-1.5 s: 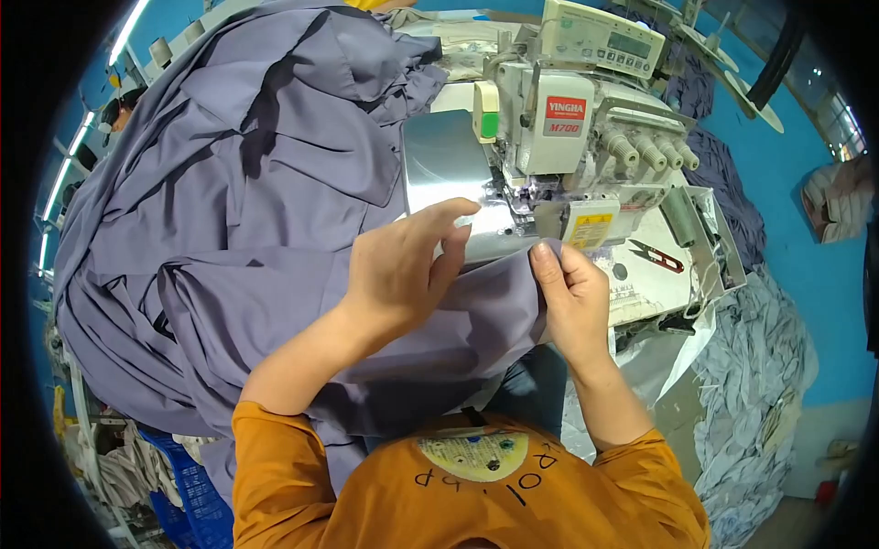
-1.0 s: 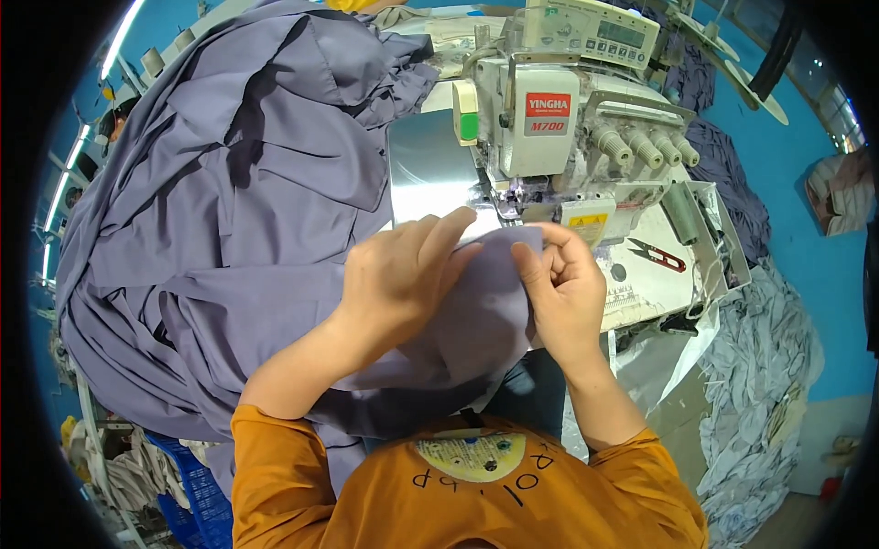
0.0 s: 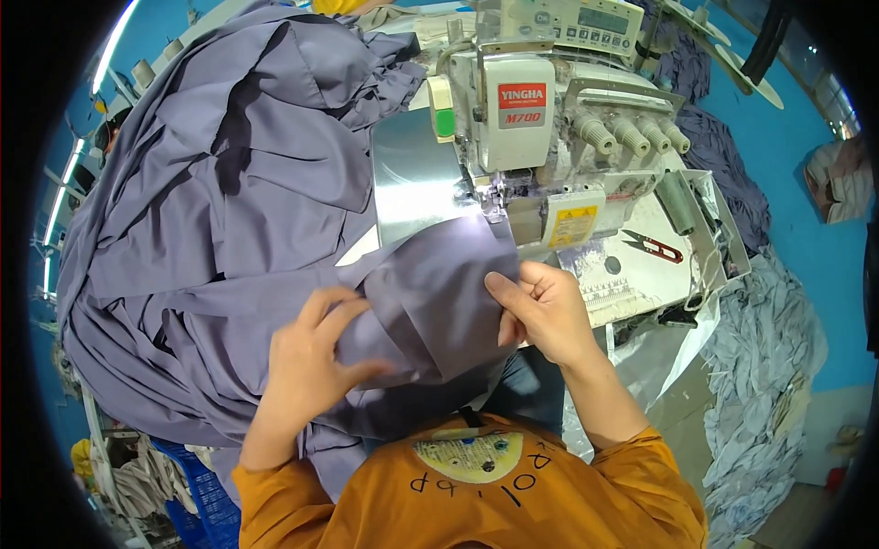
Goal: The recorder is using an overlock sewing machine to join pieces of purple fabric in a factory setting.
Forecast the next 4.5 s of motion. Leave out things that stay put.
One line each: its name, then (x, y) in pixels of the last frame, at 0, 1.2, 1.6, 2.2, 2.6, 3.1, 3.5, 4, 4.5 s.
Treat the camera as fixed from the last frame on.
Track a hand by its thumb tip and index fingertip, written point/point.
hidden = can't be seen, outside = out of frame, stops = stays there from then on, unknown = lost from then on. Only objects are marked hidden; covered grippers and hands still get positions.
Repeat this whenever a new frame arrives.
purple fabric piece: (398, 316) (380, 289) (359, 262) (383, 262) (356, 228) (351, 203) (330, 213) (353, 247) (353, 309)
left hand: (383, 354)/(366, 312) (282, 212)/(272, 205) (258, 120)/(255, 109) (418, 196)/(434, 136) (451, 299)/(473, 278) (446, 271)/(469, 247) (433, 188)/(444, 173) (371, 172)/(347, 137) (390, 425)/(385, 393)
right hand: (490, 279)/(493, 297) (496, 271)/(486, 292) (497, 272)/(486, 293) (507, 269)/(492, 289) (494, 281)/(493, 277) (500, 274)/(499, 247) (483, 231)/(478, 202) (459, 274)/(461, 265) (397, 364)/(352, 328)

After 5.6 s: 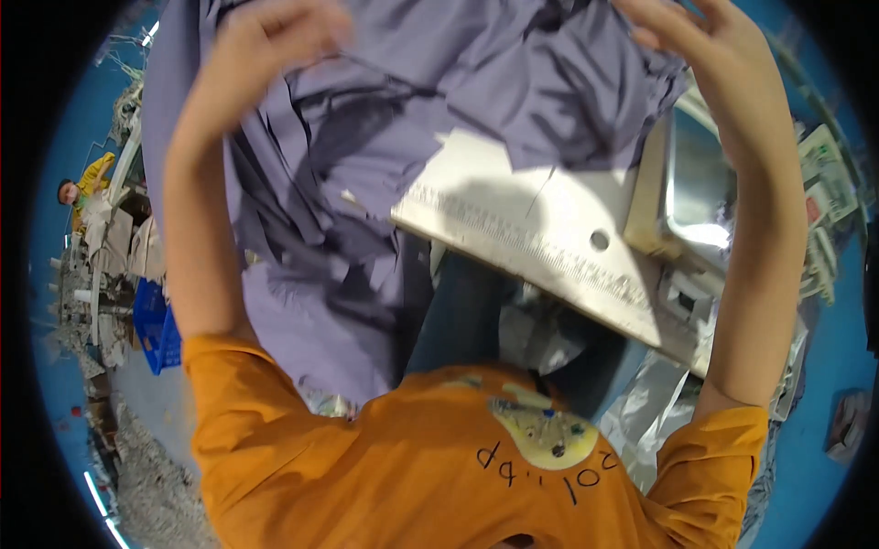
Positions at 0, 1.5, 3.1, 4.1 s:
purple fabric piece: (336, 323) (354, 297) hidden (756, 298)
left hand: (329, 39)/(336, 31) (390, 312)/(366, 293) (701, 291)/(696, 273) (678, 224)/(689, 223)
right hand: (639, 2)/outside (542, 240)/(544, 237) (627, 385)/(677, 350) (708, 272)/(717, 262)

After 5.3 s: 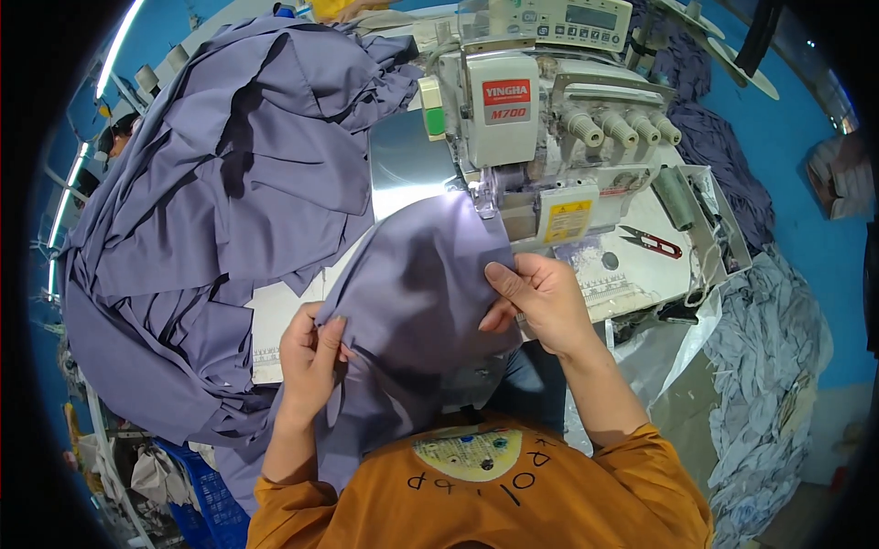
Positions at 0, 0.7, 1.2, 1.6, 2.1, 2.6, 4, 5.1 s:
purple fabric piece: (398, 323) (370, 272) (347, 244) (334, 232) (349, 230) (348, 229) (339, 282) hidden
left hand: (340, 319)/(341, 314) (309, 118)/(313, 121) (293, 25)/(295, 25) outside (463, 298)/(480, 273) (447, 293)/(466, 268) (308, 244)/(287, 227) unknown
right hand: (493, 263)/(484, 283) (490, 264)/(481, 286) (489, 267)/(482, 287) (493, 265)/(482, 284) (494, 266)/(482, 284) (496, 287)/(489, 250) (411, 341)/(419, 293) unknown

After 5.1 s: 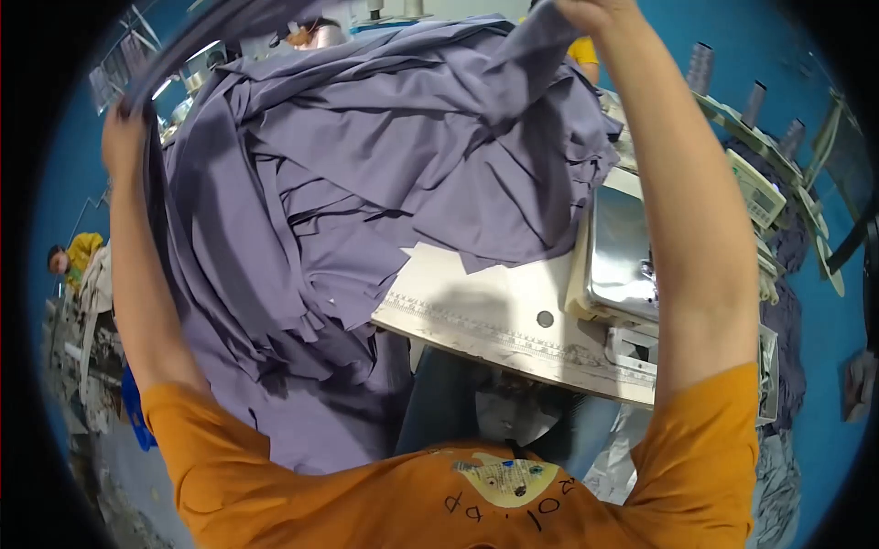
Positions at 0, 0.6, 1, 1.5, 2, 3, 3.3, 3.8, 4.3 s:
purple fabric piece: (330, 419) (330, 419) (327, 423) (369, 418) (383, 387) (487, 305) (554, 313) (580, 309) (596, 309)
left hand: (138, 99)/(127, 97) (368, 448)/(356, 445) (372, 477)/(362, 472) (374, 394)/(377, 391) (337, 403)/(333, 389) (308, 120)/(298, 124) (594, 289)/(621, 222) (617, 292)/(619, 288) (614, 284)/(625, 275)
right hand: outside (498, 282)/(487, 275) (477, 337)/(471, 332) (380, 413)/(389, 391) (495, 354)/(483, 347) (664, 353)/(667, 343) (637, 335)/(650, 284) (652, 333)/(673, 324) (630, 330)/(625, 327)

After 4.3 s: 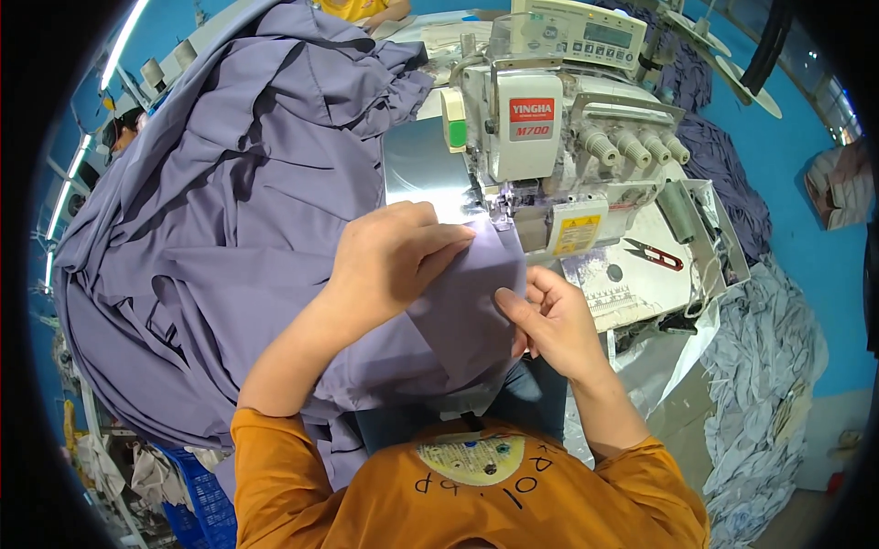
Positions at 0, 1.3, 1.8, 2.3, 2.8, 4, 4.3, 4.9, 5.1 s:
purple fabric piece: (391, 336) (399, 293) (374, 262) (374, 254) (357, 230) (306, 232) (301, 233) (324, 259) (365, 258)
left hand: (452, 249)/(460, 232) (311, 260)/(293, 246) (281, 118)/(274, 110) (376, 129)/(369, 71) (471, 308)/(488, 289) (417, 181)/(409, 170) (450, 168)/(445, 159) (317, 255)/(314, 235) (369, 371)/(363, 367)
right hand: (500, 294)/(500, 286) (502, 278)/(492, 294) (502, 277)/(492, 295) (507, 277)/(494, 295) (496, 289)/(493, 292) (477, 240)/(466, 198) (474, 206)/(466, 159) (393, 349)/(399, 310) (371, 369)/(369, 344)

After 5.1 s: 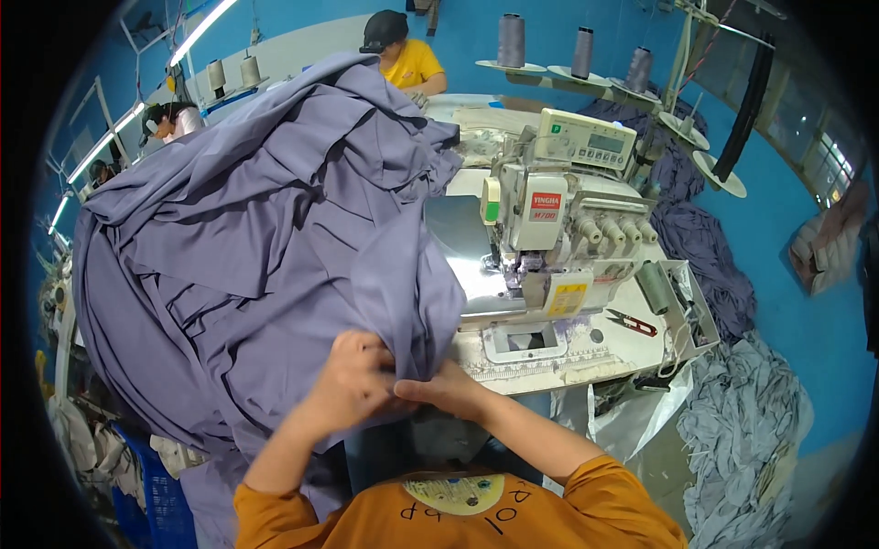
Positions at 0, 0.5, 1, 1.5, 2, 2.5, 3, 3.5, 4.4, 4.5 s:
purple fabric piece: (398, 295) (320, 375) (187, 206) hidden hidden hidden hidden hidden hidden hidden
purple fabric piece: hidden hidden (250, 482) (277, 486) (288, 476) (288, 484) (286, 461) (232, 454) (441, 387) (441, 387)
left hand: (384, 390)/(381, 384) (271, 452)/(260, 424) (91, 211)/(77, 193) (317, 465)/(312, 470) (302, 492)/(297, 493) (314, 465)/(299, 457) (255, 443)/(255, 436) (84, 359)/(70, 339) (469, 353)/(464, 346) (464, 333)/(459, 330)
right hand: (393, 382)/(388, 367) (340, 398)/(326, 386) (258, 97)/(252, 85) (362, 350)/(358, 348) (367, 358)/(364, 353) (368, 364)/(365, 357) (336, 392)/(326, 347) (311, 484)/(307, 471) (492, 362)/(491, 322) (500, 346)/(499, 313)

